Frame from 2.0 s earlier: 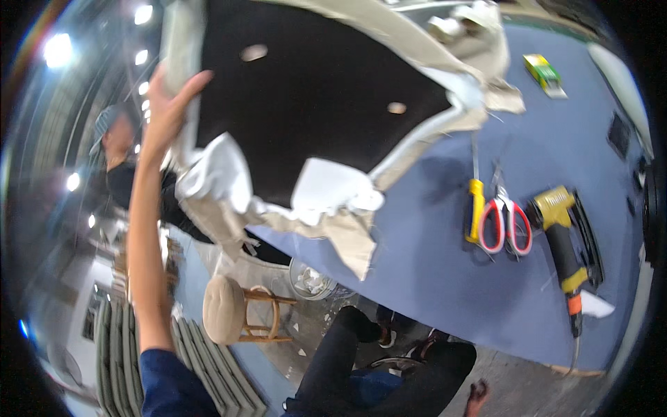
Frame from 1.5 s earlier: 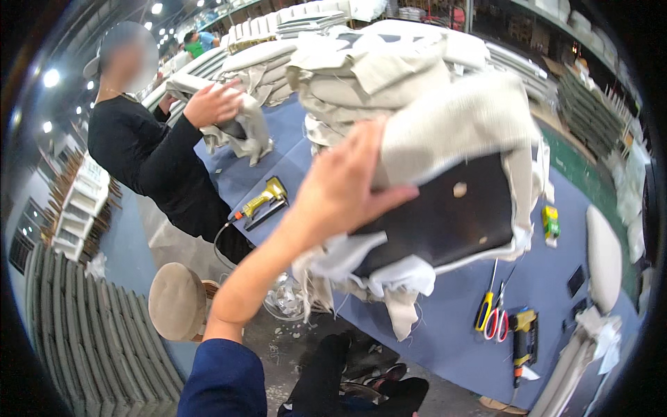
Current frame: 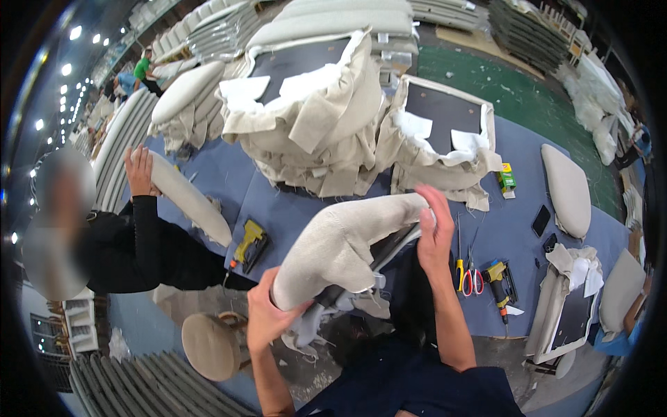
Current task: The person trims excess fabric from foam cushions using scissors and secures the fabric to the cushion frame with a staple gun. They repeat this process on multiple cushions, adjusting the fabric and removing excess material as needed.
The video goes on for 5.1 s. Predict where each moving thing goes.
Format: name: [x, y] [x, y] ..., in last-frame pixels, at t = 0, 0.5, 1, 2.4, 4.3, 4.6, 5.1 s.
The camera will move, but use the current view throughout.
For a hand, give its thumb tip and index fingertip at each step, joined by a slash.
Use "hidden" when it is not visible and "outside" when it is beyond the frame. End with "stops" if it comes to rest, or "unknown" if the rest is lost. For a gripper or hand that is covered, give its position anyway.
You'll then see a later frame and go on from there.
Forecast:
beige fabric seat cushion with black backing: [344, 255] [335, 239] [315, 281] [334, 257] [340, 259] [349, 267] [353, 271]
yellow-handled screwdriver: [459, 263] [459, 263] [460, 258] [433, 278] [449, 292] [481, 287] [424, 278]
left hand: [312, 302]/[289, 271] [315, 241]/[306, 199] [309, 289]/[310, 258] [333, 244]/[334, 214] [343, 247]/[353, 190] [358, 253]/[362, 184] [355, 263]/[356, 172]
right hand: [421, 210]/[419, 191] [364, 225]/[361, 198] [458, 282]/[464, 262] [453, 293]/[458, 272] [473, 323]/[478, 295] [509, 314]/[513, 281] [430, 295]/[435, 280]

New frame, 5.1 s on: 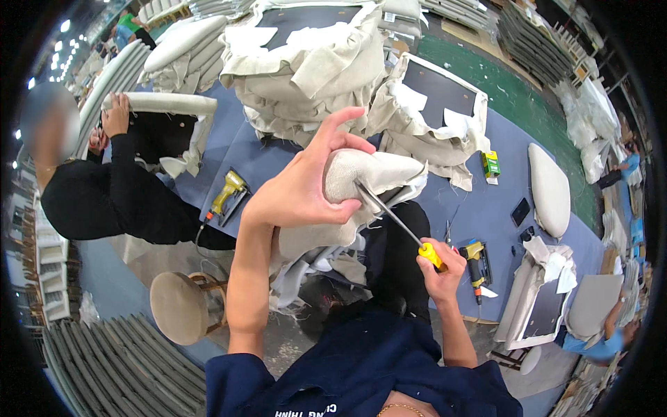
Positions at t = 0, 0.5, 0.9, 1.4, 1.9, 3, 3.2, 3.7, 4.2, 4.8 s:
beige fabric seat cushion with black backing: [349, 214] [347, 212] [356, 207] [359, 202] [366, 197] [363, 195] [355, 201] [363, 209] stops
yellow-handled screwdriver: [413, 238] [432, 245] [443, 246] [475, 231] [398, 212] [385, 226] [384, 228] [394, 230] stops
left hand: [352, 205]/[363, 113] [358, 194]/[362, 100] [368, 190]/[377, 113] [375, 197]/[391, 146] [372, 174]/[382, 132] [358, 168]/[363, 146] [362, 179]/[369, 154] [372, 187]/[382, 160] [372, 189]/[381, 161] [371, 193]/[382, 166]
right hand: [416, 257]/[422, 242] [436, 266]/[447, 252] [450, 272]/[465, 257] [485, 255]/[499, 236] [400, 232]/[402, 228] [387, 239]/[383, 233] [384, 241]/[381, 234] [395, 244]/[393, 237] stops

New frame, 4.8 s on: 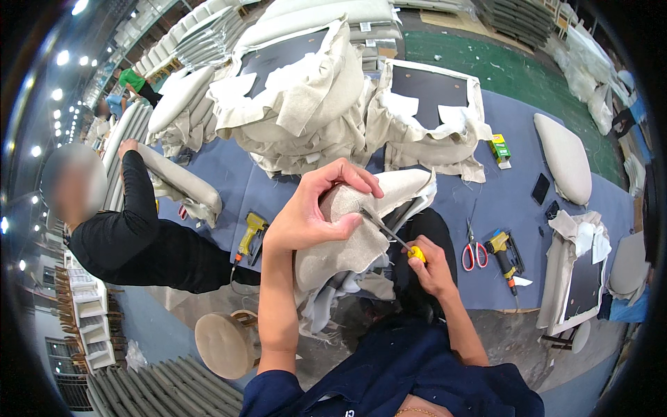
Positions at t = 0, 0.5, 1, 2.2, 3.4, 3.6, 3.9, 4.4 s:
beige fabric seat cushion with black backing: [354, 242] [343, 251] [341, 244] [347, 256] [344, 243] [356, 245] [340, 242] [350, 233]
yellow-handled screwdriver: [404, 245] [414, 248] [436, 229] [431, 243] [440, 235] [438, 236] [421, 249] [415, 254]
left hand: [357, 221]/[362, 193] [362, 222]/[370, 197] [371, 210]/[379, 187] [387, 219]/[395, 195] [383, 201]/[386, 182] [390, 204]/[395, 184] [365, 211]/[372, 189] [355, 211]/[361, 185]
right hand: [406, 259]/[406, 250] [404, 256]/[405, 251] [426, 242]/[428, 243] [425, 250]/[418, 247] [429, 247]/[427, 254] [425, 249]/[421, 254] [416, 262]/[419, 264] [410, 266]/[415, 260]

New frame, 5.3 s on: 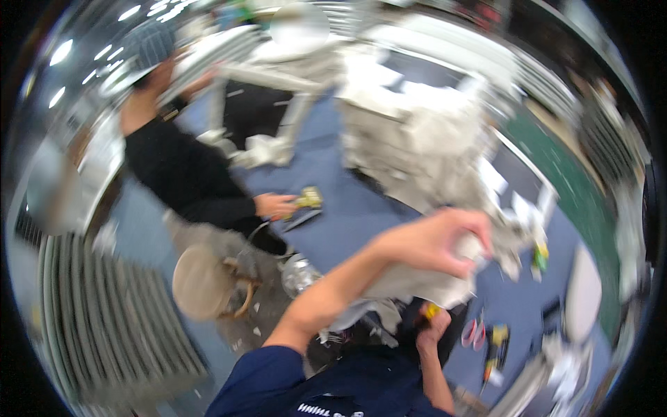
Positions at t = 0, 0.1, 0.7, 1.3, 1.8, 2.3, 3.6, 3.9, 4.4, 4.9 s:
beige fabric seat cushion with black backing: [417, 279] [417, 277] [385, 260] [419, 277] [447, 276] [464, 259] [472, 231] [479, 239] [485, 224] [404, 244]
yellow-handled screwdriver: [430, 310] [429, 304] [482, 316] [478, 312] [474, 307] stops
left hand: [463, 266]/[481, 251] [467, 263]/[483, 246] [445, 234]/[437, 230] [463, 250]/[459, 251] [465, 252]/[462, 253] [477, 230]/[470, 233] [464, 204]/[457, 170] [481, 208]/[462, 170] [472, 238]/[463, 206] [383, 246]/[406, 218]
right hand: [441, 303]/[425, 306] [446, 294]/[422, 311] [493, 312]/[482, 315] [440, 277]/[467, 254] [452, 277]/[471, 258] [468, 257]/[484, 242] [463, 266]/[472, 260] [491, 323]/[494, 324] [488, 322]/[495, 321] [504, 292]/[505, 288]

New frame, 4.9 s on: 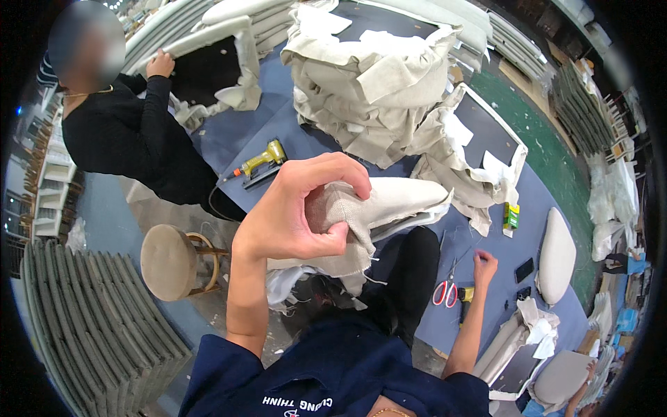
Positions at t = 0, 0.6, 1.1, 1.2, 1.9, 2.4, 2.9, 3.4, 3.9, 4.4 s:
beige fabric seat cushion with black backing: [360, 224] [355, 264] [320, 253] [321, 252] [394, 208] [400, 187] [355, 236] [370, 241] [374, 250] [395, 229]
yellow and black staple gun: [465, 302] [465, 302] [465, 302] [465, 302] [465, 302] [464, 303] [492, 291] [453, 298] [431, 293] [452, 306]
small blue piece: hidden [375, 281] [371, 299] [371, 299] [466, 262] [480, 255] stops
left hand: [334, 228]/[360, 193] [357, 295]/[377, 230] [377, 311]/[393, 238] [378, 312]/[395, 241] [373, 220]/[398, 202] [378, 191]/[399, 170] [374, 205]/[394, 180] [383, 219]/[405, 192] [386, 226]/[415, 209] [362, 235]/[395, 198]
right hand: [475, 257]/[477, 253] [378, 284]/[383, 262] [392, 276]/[379, 263] [391, 278]/[378, 264] [480, 243]/[482, 239] [455, 314]/[472, 301] [488, 280]/[491, 282] [430, 308]/[444, 256] [433, 294]/[438, 257] [451, 316]/[464, 287]

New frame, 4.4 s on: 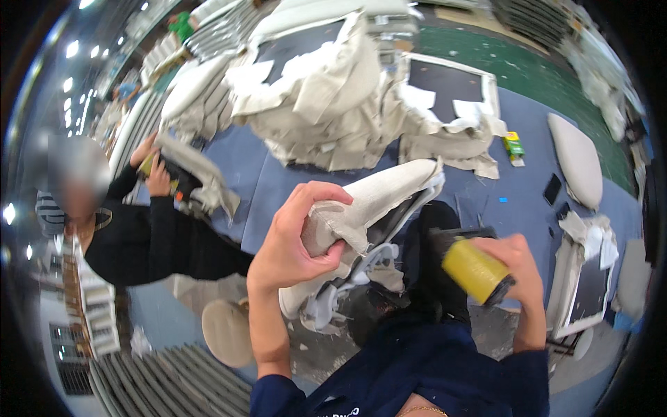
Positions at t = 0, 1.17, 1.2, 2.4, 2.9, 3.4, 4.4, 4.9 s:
beige fabric seat cushion with black backing: [360, 224] [337, 224] [335, 218] [340, 204] [345, 215] [327, 214] [352, 220] [345, 287]
yellow and black staple gun: [471, 266] [498, 275] stops
white padding scrap: hidden hidden hidden hidden hidden hidden [473, 139] [281, 206]
left hand: [336, 243]/[343, 200] [312, 231]/[271, 190] [312, 223]/[274, 185] [326, 208]/[289, 176] [334, 234]/[295, 194] [329, 233]/[289, 197] [360, 246]/[330, 197] [302, 222]/[261, 194]
right hand: [476, 276]/[473, 242] [441, 242]/[444, 226] [427, 244]/[430, 226] [342, 298]/[341, 284] [342, 315]/[342, 310] [348, 312]/[342, 296] [480, 139]/[479, 137] [286, 198]/[290, 200]

